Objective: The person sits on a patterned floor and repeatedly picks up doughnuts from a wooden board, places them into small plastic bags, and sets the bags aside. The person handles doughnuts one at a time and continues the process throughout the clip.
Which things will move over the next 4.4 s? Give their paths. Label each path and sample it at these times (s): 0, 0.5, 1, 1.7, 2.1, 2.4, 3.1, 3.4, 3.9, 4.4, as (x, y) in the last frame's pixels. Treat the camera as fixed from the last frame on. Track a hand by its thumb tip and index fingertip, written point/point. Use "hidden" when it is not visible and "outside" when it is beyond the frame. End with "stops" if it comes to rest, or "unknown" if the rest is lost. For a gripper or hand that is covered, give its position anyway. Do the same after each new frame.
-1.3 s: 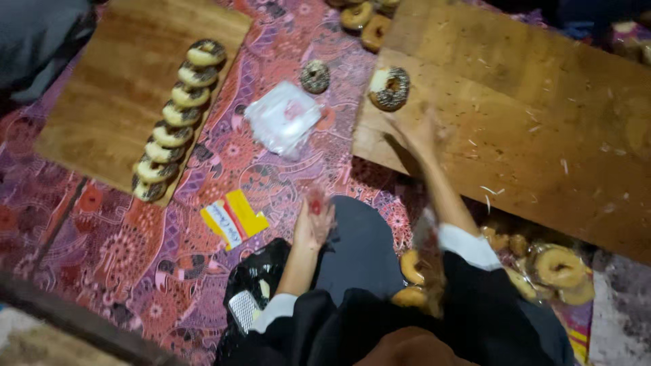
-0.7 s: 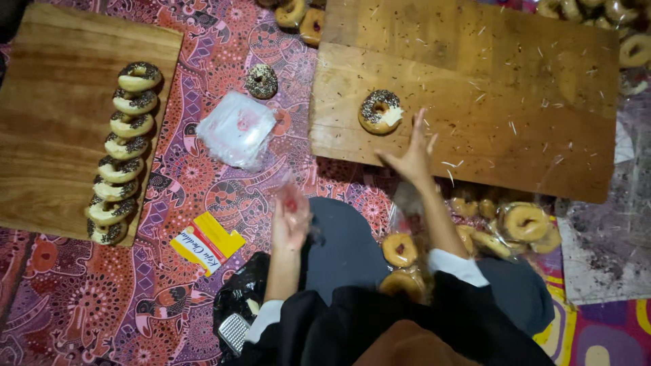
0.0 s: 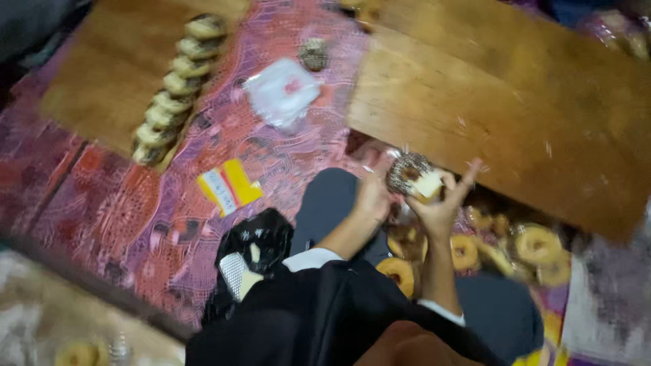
chocolate sprinkle doughnut with cheese: (414, 178) (413, 200) (420, 248) (414, 257) (410, 263) (361, 208) (420, 228) (436, 237) (438, 233) (441, 228)
small clear plastic bag with red logo: (374, 166) (403, 186) (427, 236) (417, 250) (411, 259) (362, 208) (421, 227) (438, 235) (440, 231) (443, 227)
left hand: (381, 157)/(380, 143) (407, 181)/(411, 181) (413, 215)/(411, 206) (458, 300)/(465, 298) (399, 222)/(403, 222) (341, 218)/(340, 217) (377, 231)/(383, 218) (368, 218)/(386, 216) (368, 215)/(386, 213) (373, 216)/(391, 212)
right hand: (403, 193)/(477, 158) (404, 216)/(467, 183) (450, 227)/(447, 224) (455, 297)/(449, 266) (441, 231)/(432, 220) (387, 212)/(385, 210) (430, 231)/(437, 212) (443, 239)/(448, 221) (447, 235)/(449, 218) (451, 228)/(453, 211)

